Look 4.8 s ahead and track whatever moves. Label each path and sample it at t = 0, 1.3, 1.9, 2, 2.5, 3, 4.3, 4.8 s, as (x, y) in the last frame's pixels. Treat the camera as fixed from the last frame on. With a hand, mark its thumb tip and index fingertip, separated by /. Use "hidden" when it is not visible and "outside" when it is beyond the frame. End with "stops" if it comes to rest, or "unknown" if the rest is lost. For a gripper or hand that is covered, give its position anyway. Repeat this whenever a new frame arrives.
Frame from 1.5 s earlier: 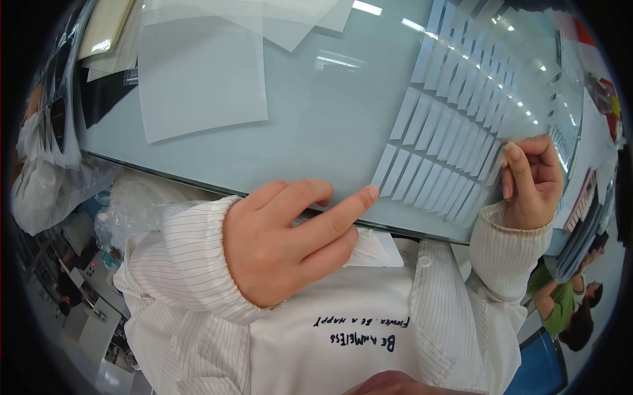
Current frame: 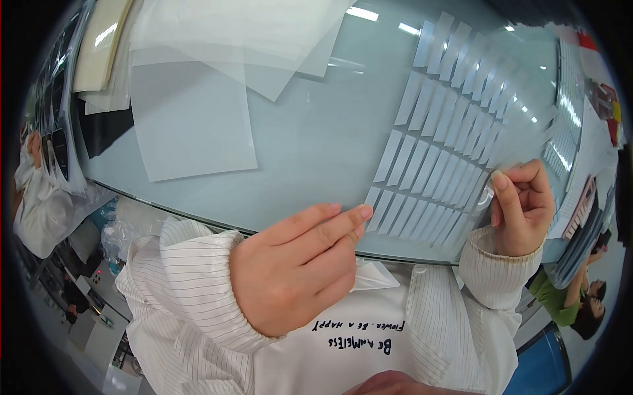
white cloth-wrapped pad: (364, 276) (368, 277) (368, 277) (363, 285) (369, 239) (421, 132) (455, 190) (483, 53)
sheet of pale blue strips: (442, 143) (442, 143) (441, 147) (438, 144) (429, 140) (432, 140) (457, 124) (457, 124)
clear transfer film: (455, 141) (455, 142) (454, 147) (451, 146) (439, 142) (438, 141) (438, 127) (438, 127)
left hand: (329, 273)/(333, 262) (331, 275)/(333, 265) (326, 275)/(334, 262) (327, 284)/(344, 267) (345, 235)/(391, 238) (392, 103)/(440, 110) (431, 173)/(462, 170) (437, 30)/(488, 48)
right hand: (497, 176)/(508, 178) (495, 175)/(506, 179) (493, 173)/(504, 179) (492, 172)/(503, 175) (488, 169)/(494, 170) (483, 166)/(487, 167) (516, 160)/(520, 132) (512, 164)/(520, 134)

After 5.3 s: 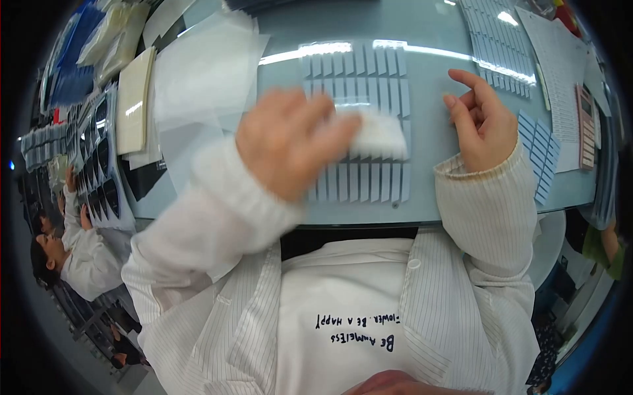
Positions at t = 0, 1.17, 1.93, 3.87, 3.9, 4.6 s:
white cloth-wrapped pad: (364, 133) (237, 178) stops
clear transfer film: (358, 109) (358, 109) (362, 114) (287, 223) (287, 223) (297, 197)
left hand: (329, 134)/(351, 118) (337, 238)/(346, 197) (341, 226)/(356, 192) (334, 224)/(348, 192) (332, 224)/(348, 193) (303, 226)/(327, 202)
right hand: (450, 101)/(450, 78) (414, 63)/(404, 28) (403, 60)/(393, 45) (270, 320)/(270, 314) (269, 322)/(268, 316) (297, 295)/(281, 279)

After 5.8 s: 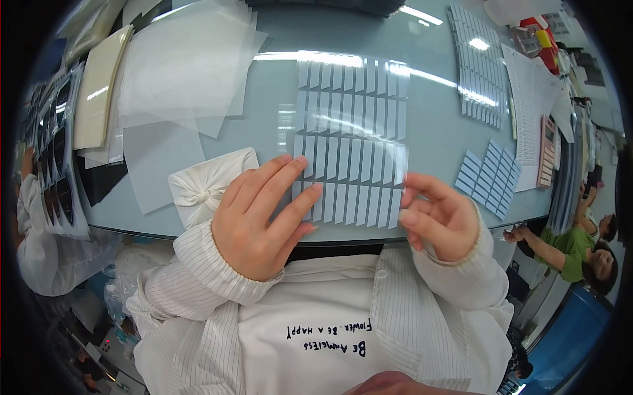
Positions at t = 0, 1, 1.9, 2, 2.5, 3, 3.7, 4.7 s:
sheet of pale blue strips: (352, 136) (477, 66) stops
clear transfer film: (353, 133) (477, 65) stops
clear transfer film: hidden hidden hidden hidden hidden hidden (60, 117) (269, 243)
translucent white backing paper: hidden hidden hidden hidden hidden hidden (58, 122) (270, 247)
left hand: (303, 226)/(313, 188) outside (367, 240)/(369, 214) (352, 237)/(355, 198) (284, 229)/(285, 190) (111, 134)/(97, 107) (49, 185)/(43, 179) (299, 233)/(307, 172)
right hand: (405, 212)/(398, 176) (510, 105)/(520, 93) (387, 169)/(399, 134) (372, 178)/(387, 130) (337, 221)/(345, 147) (338, 219)/(347, 155) (368, 231)/(372, 184) (317, 265)/(299, 230)

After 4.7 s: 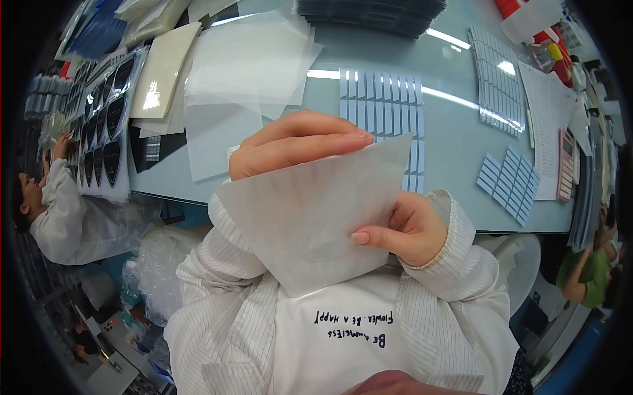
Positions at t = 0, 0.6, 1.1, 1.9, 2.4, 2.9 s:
white cloth-wrapped pad: (269, 166) (269, 166) (269, 166) (269, 166) (269, 166) (297, 240)
clear transfer film: (316, 207) (375, 102) (352, 93) (525, 78) (504, 96) (431, 133)
translucent white backing paper: (316, 212) (345, 188) (318, 156) (302, 95) (254, 107) (254, 107)
left hand: (349, 188)/(360, 138) (315, 212)/(336, 175) (307, 173)/(304, 149) (241, 90)/(236, 84) (258, 159)/(259, 127) (280, 240)/(291, 221)
right hand: (354, 240)/(340, 210) (400, 179)/(427, 131) (414, 180)/(436, 144) (518, 136)/(524, 136) (519, 143)/(521, 141) (462, 144)/(467, 142)

